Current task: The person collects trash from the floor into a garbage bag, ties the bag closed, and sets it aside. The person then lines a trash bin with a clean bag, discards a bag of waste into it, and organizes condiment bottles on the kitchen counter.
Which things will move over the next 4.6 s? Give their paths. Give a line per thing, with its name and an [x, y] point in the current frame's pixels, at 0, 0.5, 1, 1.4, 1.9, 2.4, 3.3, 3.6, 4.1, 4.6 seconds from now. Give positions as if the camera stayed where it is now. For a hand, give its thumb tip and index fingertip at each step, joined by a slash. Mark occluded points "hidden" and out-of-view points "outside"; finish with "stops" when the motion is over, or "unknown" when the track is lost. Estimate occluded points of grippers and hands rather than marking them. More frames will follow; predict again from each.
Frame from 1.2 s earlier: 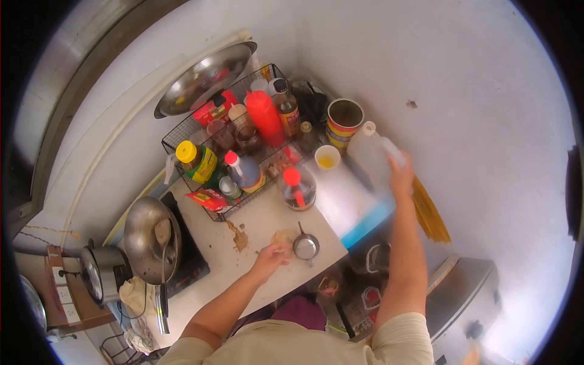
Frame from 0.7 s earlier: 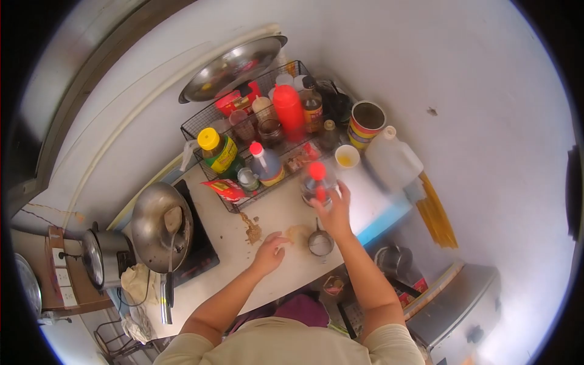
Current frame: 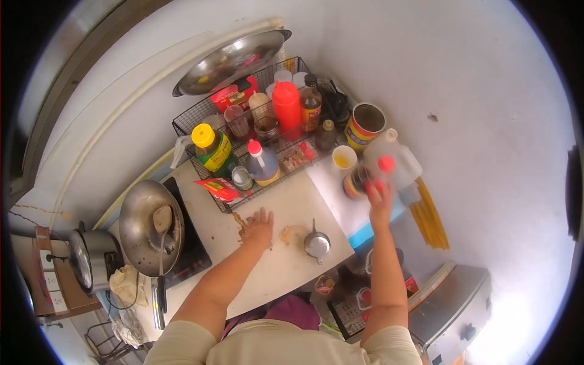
small steel oil pot: [317, 245] [317, 245] [317, 245] [317, 245] [316, 242] [311, 201] [326, 182] stops
small red and clear seasoning packet: [297, 157] [295, 156] [297, 141] [307, 140] [308, 137] [308, 137] [308, 137] [308, 137] [308, 137] hidden
right hand: [372, 189]/[373, 187] [311, 159]/[315, 149] [301, 142]/[303, 138] [311, 131]/[311, 126] [308, 239]/[320, 215] [311, 204]/[312, 187] [323, 188]/[323, 170] [299, 246]/[302, 234] [278, 317]/[282, 308] outside

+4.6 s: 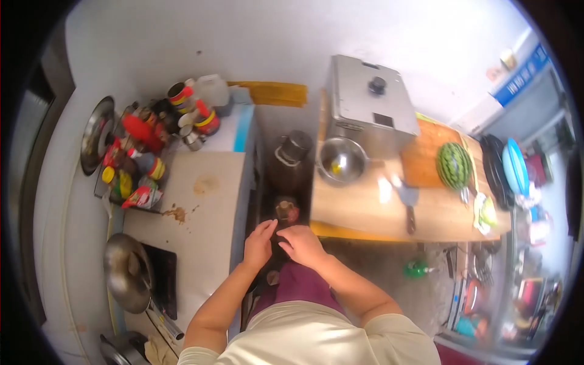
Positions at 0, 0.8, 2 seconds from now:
crumpled white tissue: [395, 182] [364, 197] [452, 206]
left hand: [266, 239]/[275, 221] [372, 228]/[376, 223] [427, 260]/[432, 258]
right hand: [283, 244]/[280, 233] [371, 206]/[365, 196] [454, 210]/[459, 199]

